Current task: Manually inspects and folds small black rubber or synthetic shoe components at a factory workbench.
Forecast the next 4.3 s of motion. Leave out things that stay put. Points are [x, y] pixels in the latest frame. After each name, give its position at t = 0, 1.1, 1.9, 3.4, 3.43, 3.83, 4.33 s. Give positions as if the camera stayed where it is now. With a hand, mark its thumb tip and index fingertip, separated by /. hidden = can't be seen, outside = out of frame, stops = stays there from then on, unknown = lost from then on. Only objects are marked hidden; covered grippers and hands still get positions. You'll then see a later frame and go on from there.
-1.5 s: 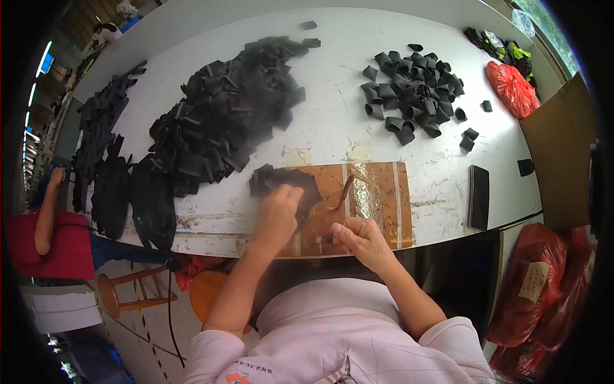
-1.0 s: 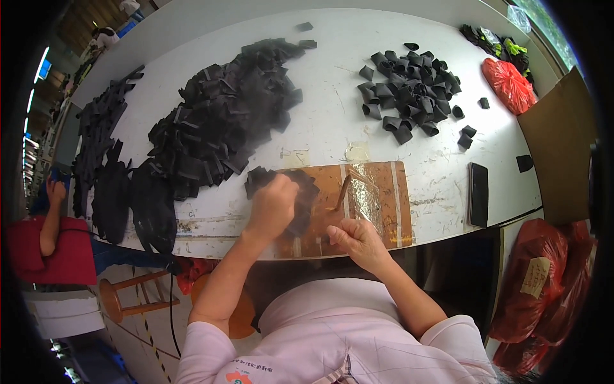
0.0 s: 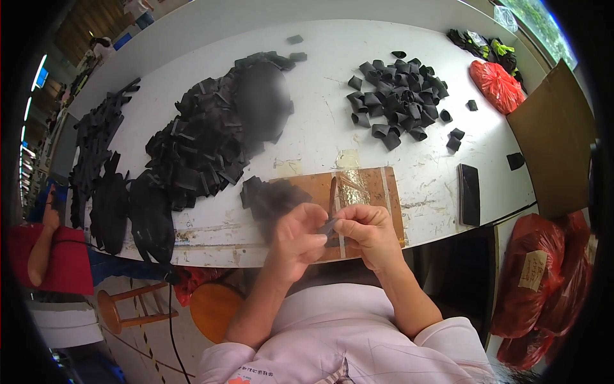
small black fabric loop: [327, 228] [331, 184] [333, 185] [323, 187] [324, 187] [327, 187] [320, 190]
left hand: [315, 240]/[321, 222] [316, 187]/[312, 158] [317, 176]/[323, 173] [293, 184]/[304, 177] [297, 184]/[306, 178] [303, 186]/[307, 182] [328, 191]/[329, 175]
right hand: [337, 225]/[334, 221] [322, 220]/[342, 171] [327, 210]/[341, 188] [339, 197]/[343, 178] [341, 194]/[341, 177] [336, 197]/[335, 182] [336, 200]/[339, 183]

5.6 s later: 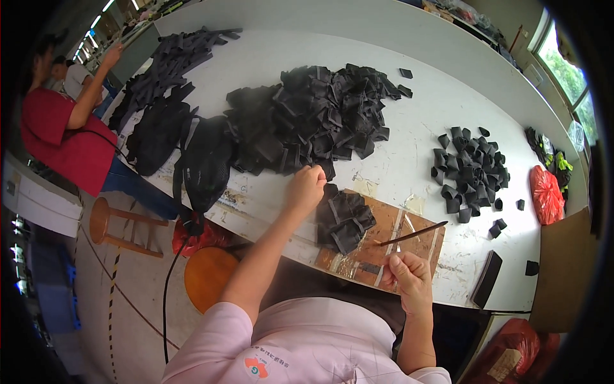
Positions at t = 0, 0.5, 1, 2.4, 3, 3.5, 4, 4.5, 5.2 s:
small black fabric loop: hidden hidden hidden [389, 237] [399, 273] [416, 235] [436, 229] [425, 227] [422, 228]
left hand: [322, 181]/[319, 179] [286, 181]/[284, 180] [280, 207]/[288, 195] [378, 248]/[380, 238] [394, 261]/[397, 251] [405, 217]/[414, 212] [425, 232]/[435, 217] [425, 220]/[425, 215] [418, 219]/[420, 215]
right hand: [397, 254]/[386, 264] [368, 266]/[364, 269] [362, 270]/[362, 275] [390, 243]/[391, 244] [419, 254]/[411, 270] [434, 219]/[420, 230] [423, 239]/[438, 220] [408, 238]/[426, 217] [421, 239]/[428, 232]

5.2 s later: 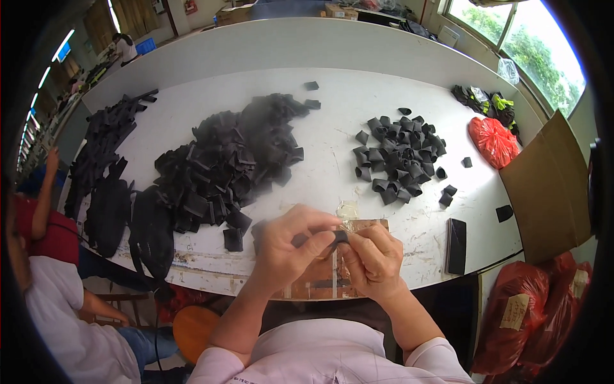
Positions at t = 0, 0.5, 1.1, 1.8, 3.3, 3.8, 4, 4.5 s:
small black fabric loop: [233, 240] [233, 240] [225, 233] [309, 260] [348, 245] [324, 237] [332, 238] [336, 234]
left hand: [329, 231]/[330, 227] [344, 236]/[342, 229] [239, 232]/[233, 228] [303, 270]/[299, 270] [339, 237]/[345, 227] [303, 235]/[303, 232] [314, 238]/[315, 230] [327, 233]/[328, 225]
right hand: [346, 246]/[348, 238] [354, 238]/[357, 237] [378, 236]/[370, 242] [311, 275]/[314, 264] [339, 250]/[350, 227] [334, 246]/[346, 235] [336, 246]/[346, 238] [340, 245]/[341, 233]

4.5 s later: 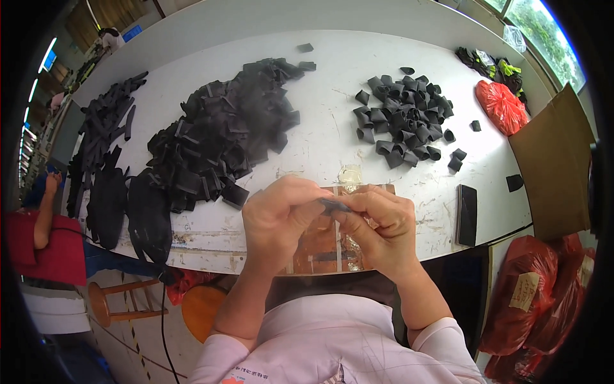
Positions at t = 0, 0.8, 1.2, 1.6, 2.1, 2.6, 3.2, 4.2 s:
small black fabric loop: [333, 205] [321, 207] [410, 142] hidden hidden hidden hidden hidden
small black fabric loop: [235, 195] [235, 195] [238, 194] [240, 193] [305, 231] [331, 247] [332, 210] [325, 212]
left hand: [323, 204]/[324, 195] [345, 207]/[344, 198] [247, 200]/[250, 185] [236, 207]/[238, 200] [305, 245]/[302, 245] [325, 243]/[323, 221] [316, 205]/[322, 191] [298, 210]/[303, 205]
right hand: [339, 217]/[340, 204] [346, 212]/[348, 205] [435, 153]/[411, 159] [351, 231]/[343, 241] [317, 245]/[316, 236] [347, 239]/[342, 243] [342, 191]/[342, 212] [331, 218]/[342, 211]

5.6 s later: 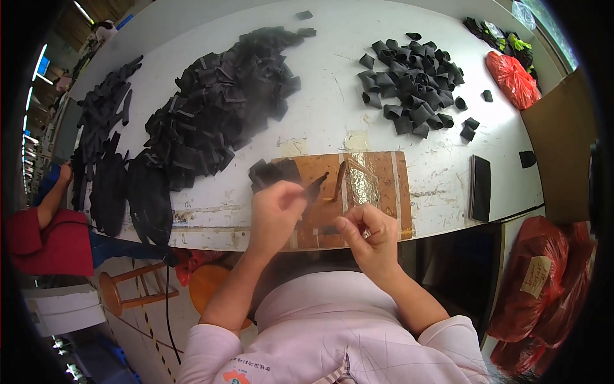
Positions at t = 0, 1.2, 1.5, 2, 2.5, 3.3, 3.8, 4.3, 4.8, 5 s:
small black fabric loop: [313, 189] [333, 180] [344, 178] [320, 169] [394, 161] [346, 227] [416, 133] [409, 152] stops
left hand: [301, 197]/[303, 195] [305, 169]/[318, 150] [325, 161]/[315, 124] [286, 167]/[294, 165] [311, 202]/[295, 163] [337, 224]/[334, 222] [262, 189]/[257, 172] [265, 194]/[267, 186] [304, 216]/[301, 214] [312, 219]/[310, 217]
right hand: [337, 221]/[343, 218] [347, 152]/[341, 176] [346, 168]/[356, 154] [341, 183]/[350, 170] [402, 179]/[399, 187] [351, 229]/[353, 223] [431, 144]/[430, 140] [370, 201]/[369, 204] [308, 227]/[312, 213] [323, 221]/[323, 209]

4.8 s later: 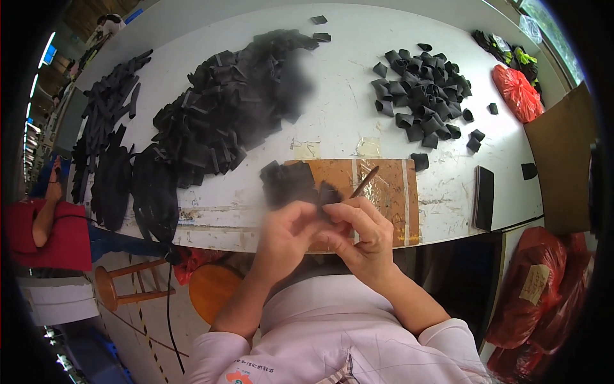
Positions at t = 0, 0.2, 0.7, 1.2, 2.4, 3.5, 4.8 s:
small black fabric loop: [328, 198] [337, 203] [346, 226] [362, 226] [346, 183] hidden hidden
left hand: [320, 219]/[318, 217] [328, 222]/[327, 220] [332, 229]/[335, 205] [342, 222]/[348, 187] [316, 179]/[322, 173] [278, 167]/[278, 166] [331, 229]/[333, 225]
right hand: [326, 230]/[330, 217] [341, 225]/[342, 213] [354, 220]/[355, 221] [379, 195]/[369, 211] [367, 188]/[369, 176] [335, 226]/[336, 231] [347, 226]/[356, 221]

